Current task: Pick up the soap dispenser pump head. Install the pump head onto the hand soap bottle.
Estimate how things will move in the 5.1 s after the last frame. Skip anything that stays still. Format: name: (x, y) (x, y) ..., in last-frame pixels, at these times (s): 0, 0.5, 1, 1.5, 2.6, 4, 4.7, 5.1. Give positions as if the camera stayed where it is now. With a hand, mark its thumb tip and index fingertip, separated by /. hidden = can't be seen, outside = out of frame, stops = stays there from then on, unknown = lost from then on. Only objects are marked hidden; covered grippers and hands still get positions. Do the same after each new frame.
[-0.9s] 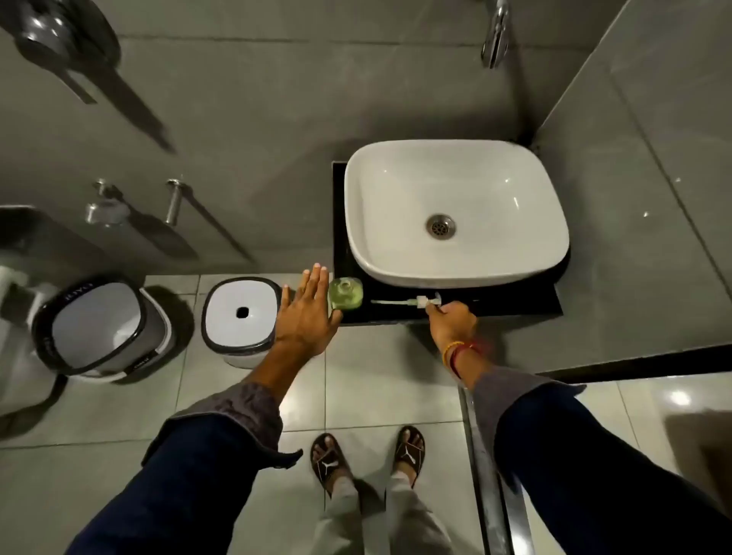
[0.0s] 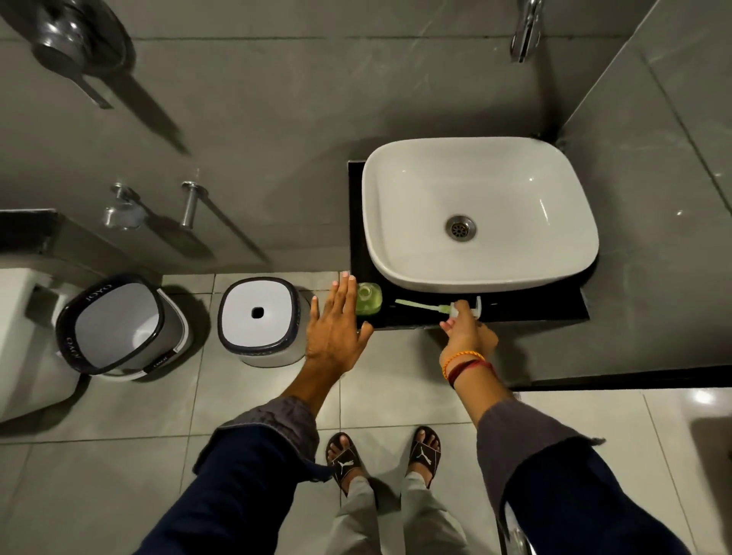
white soap pump head with tube: (456, 309) (393, 261) (353, 291) (353, 289) (358, 288) (362, 291) (364, 288) (362, 283)
left hand: (368, 319)/(349, 277) (366, 322)/(347, 278) (371, 319)/(350, 280) (374, 318)/(349, 279) (376, 317)/(349, 281) (376, 328)/(352, 288) (381, 329)/(352, 288) (385, 333)/(354, 289)
right hand: (455, 304)/(452, 319) (394, 260)/(411, 257) (359, 296)/(368, 284) (350, 295)/(365, 277) (351, 285)/(369, 278) (366, 296)/(370, 280) (360, 296)/(369, 273) (364, 287)/(373, 275)

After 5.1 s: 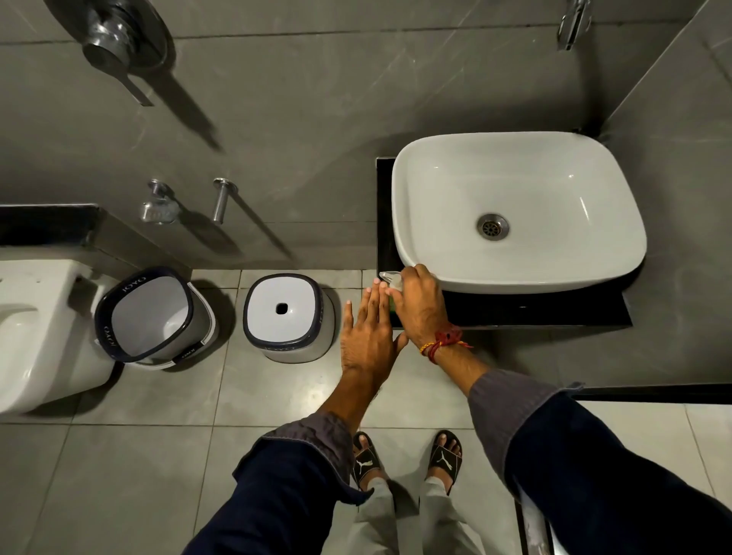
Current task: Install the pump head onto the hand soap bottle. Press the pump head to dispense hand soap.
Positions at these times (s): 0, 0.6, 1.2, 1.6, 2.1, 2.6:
left hand: (413, 332)/(382, 286) (413, 331)/(381, 286) (411, 328)/(380, 284) (408, 328)/(380, 285) (407, 327)/(380, 283) (395, 311)/(375, 269)
right hand: (393, 284)/(402, 272) (390, 285)/(403, 277) (394, 290)/(406, 268) (398, 284)/(388, 278) (424, 309)/(414, 283) (409, 305)/(401, 278)

